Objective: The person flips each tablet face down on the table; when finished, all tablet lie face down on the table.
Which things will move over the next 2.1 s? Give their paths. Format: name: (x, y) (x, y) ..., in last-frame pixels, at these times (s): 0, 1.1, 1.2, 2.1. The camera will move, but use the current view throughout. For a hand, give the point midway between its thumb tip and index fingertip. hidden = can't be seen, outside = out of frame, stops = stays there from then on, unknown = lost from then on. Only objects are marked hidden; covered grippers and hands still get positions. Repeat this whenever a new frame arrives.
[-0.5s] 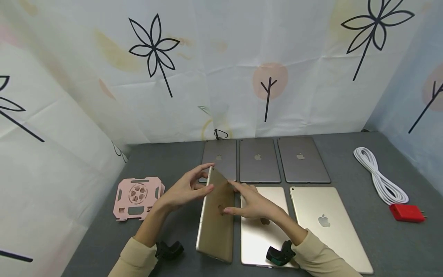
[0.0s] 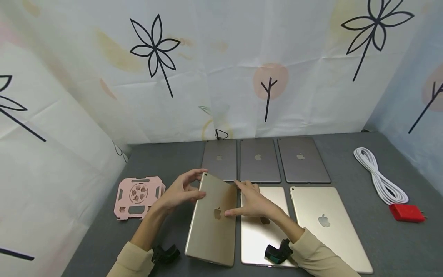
left hand: (205, 183) (202, 195) stops

